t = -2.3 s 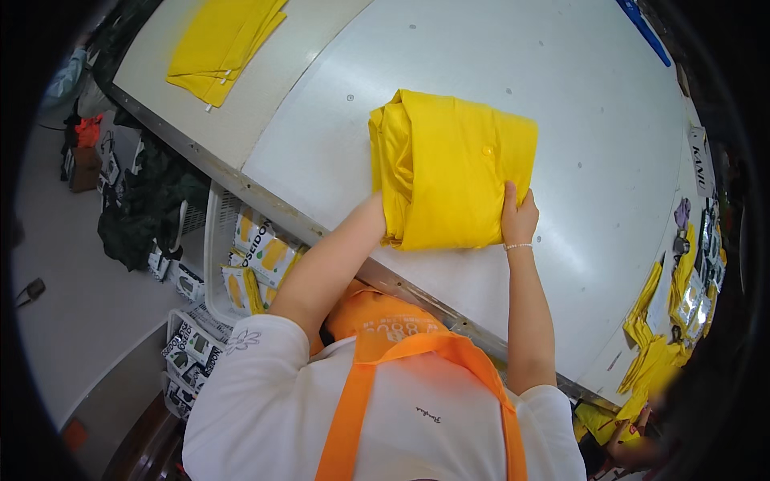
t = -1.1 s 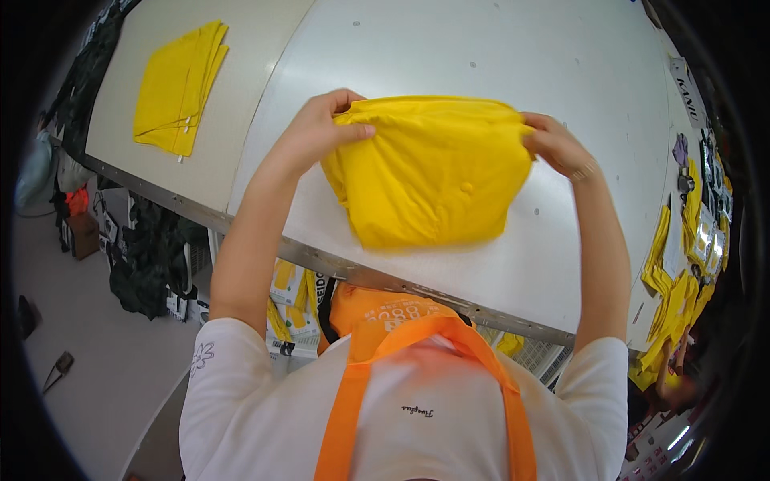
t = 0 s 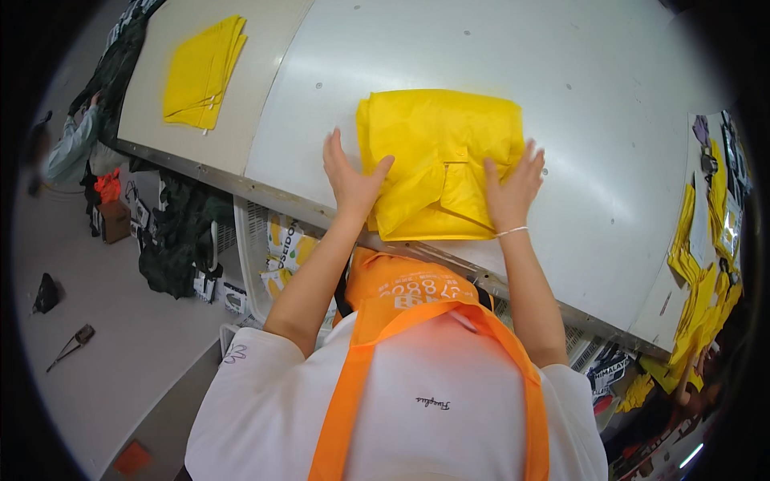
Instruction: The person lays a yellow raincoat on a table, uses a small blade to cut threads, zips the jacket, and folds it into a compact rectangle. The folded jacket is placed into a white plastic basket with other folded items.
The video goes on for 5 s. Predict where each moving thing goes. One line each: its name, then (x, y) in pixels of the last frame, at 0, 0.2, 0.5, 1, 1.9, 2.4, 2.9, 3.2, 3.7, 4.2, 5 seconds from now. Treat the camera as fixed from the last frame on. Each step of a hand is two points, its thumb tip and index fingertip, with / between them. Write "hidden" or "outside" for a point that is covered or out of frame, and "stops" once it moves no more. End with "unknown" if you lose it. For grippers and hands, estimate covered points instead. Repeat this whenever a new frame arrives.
folded yellow raincoat: (440, 164) (437, 173) (412, 203) (349, 68) (436, 102) (459, 234) (413, 182) (434, 176) (461, 160) (453, 179) (457, 198)
yellow zippered pouch: (200, 75) (200, 75) (200, 75) (200, 75) (297, 61) (395, 106) (430, 98) (445, 92) (440, 80) (390, 108) (499, 131)
left hand: (390, 161)/(348, 132) (400, 203)/(371, 187) (380, 249)/(352, 226) (335, 104)/(322, 96) (344, 111)/(336, 88) (404, 141)/(406, 136) (357, 119)/(365, 113) (382, 142)/(390, 149) (413, 204)/(403, 203) (447, 127)/(436, 117) (399, 198)/(410, 167)
right hand: (483, 161)/(526, 142) (472, 189)/(513, 177) (448, 226)/(490, 198) (324, 117)/(342, 70) (421, 134)/(438, 114) (445, 288)/(468, 252) (425, 220)/(444, 189) (443, 207)/(463, 177) (451, 186)/(470, 160) (431, 197)/(436, 160) (485, 155)/(496, 134)

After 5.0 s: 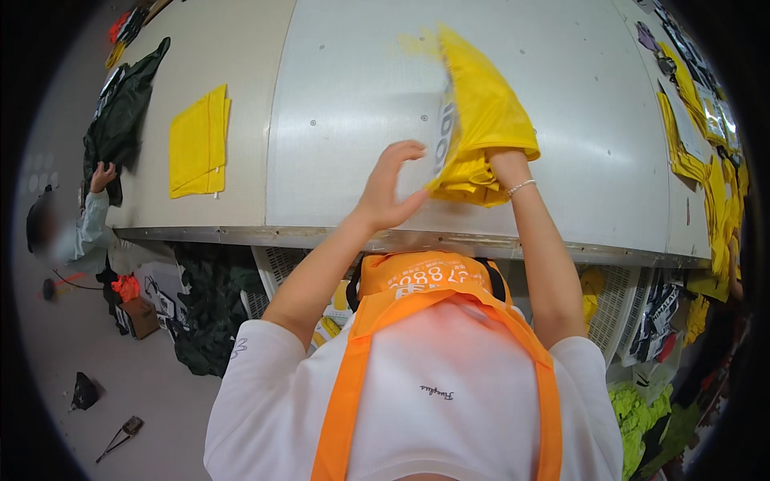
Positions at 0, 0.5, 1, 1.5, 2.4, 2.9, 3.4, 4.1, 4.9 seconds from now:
folded yellow raincoat: (469, 178) (431, 148) (425, 149) (432, 148) (456, 163) (485, 161) (512, 129) (510, 97) (490, 132)
yellow zippered pouch: (481, 108) (435, 93) (447, 96) (466, 98) (478, 109) (482, 109) (497, 92) (519, 86) (505, 103)
left hand: (421, 188)/(422, 155) (425, 179)/(420, 161) (435, 183)/(435, 170) (439, 182)/(439, 166) (459, 186)/(458, 177) (474, 185)/(492, 164) (493, 163)/(521, 137) (525, 131)/(554, 109) (530, 162)/(545, 152)
right hand: (478, 131)/(480, 111) (457, 113)/(458, 122) (465, 137)/(458, 126) (452, 137)/(456, 126) (453, 119)/(461, 104) (505, 205)/(507, 199) (514, 162)/(514, 157) (572, 152)/(576, 143) (505, 198)/(504, 184)

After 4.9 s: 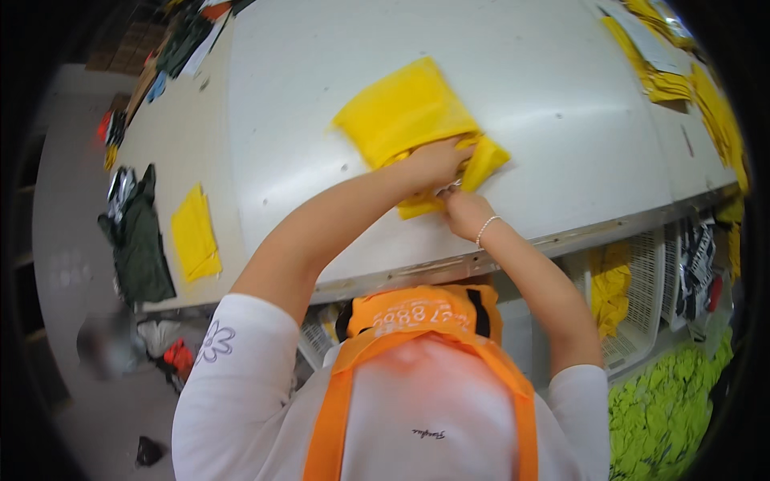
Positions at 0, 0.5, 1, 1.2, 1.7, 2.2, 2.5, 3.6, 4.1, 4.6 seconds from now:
folded yellow raincoat: (407, 156) (436, 144) hidden hidden hidden hidden hidden hidden hidden hidden
yellow zippered pouch: (411, 120) (406, 125) (430, 130) (435, 122) (435, 132) (428, 176) (434, 176) (425, 177) (429, 182) (434, 179)
left hand: (459, 169)/(476, 150) (461, 166)/(471, 142) (450, 202)/(470, 179) (461, 189)/(479, 167) (464, 199)/(479, 158) (477, 220)/(486, 187) (479, 218)/(485, 190) (448, 133)/(447, 119) (451, 120)/(447, 127) (445, 111)/(439, 119)
right hand: (447, 216)/(443, 202) (432, 219)/(430, 216) (467, 213)/(464, 210) (473, 205)/(468, 202) (473, 215)/(471, 214) (485, 238)/(491, 235) (477, 235)/(482, 227) (468, 124)/(470, 127) (467, 127)/(467, 128) (484, 252)/(483, 243)

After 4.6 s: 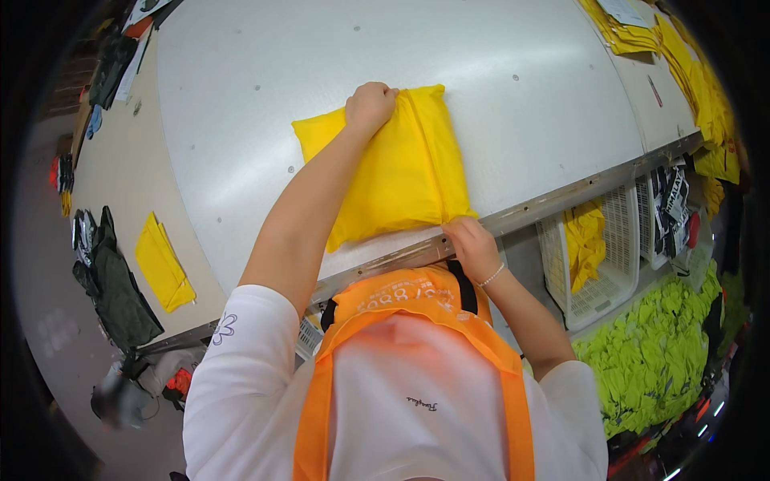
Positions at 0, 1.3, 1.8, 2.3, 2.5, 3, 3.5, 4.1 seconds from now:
yellow zippered pouch: (391, 168) (374, 365) (393, 354) stops
crumpled yellow rain garment: (585, 243) (585, 243) (585, 243) (585, 243) (584, 237) (616, 244) (636, 312) (609, 252)
left hand: (394, 90)/(388, 98) (395, 374)/(382, 383) (466, 272)/(459, 252) (607, 170)/(620, 152) (594, 153)/(609, 138) (596, 171)/(613, 154) (660, 243)/(670, 198) (583, 387)/(582, 379)
right hand: (454, 235)/(452, 227) (409, 345)/(402, 330) (536, 280)/(535, 279) (574, 278)/(572, 278) (571, 280)/(573, 279) (614, 270)/(613, 267) (673, 371)/(672, 366) unknown

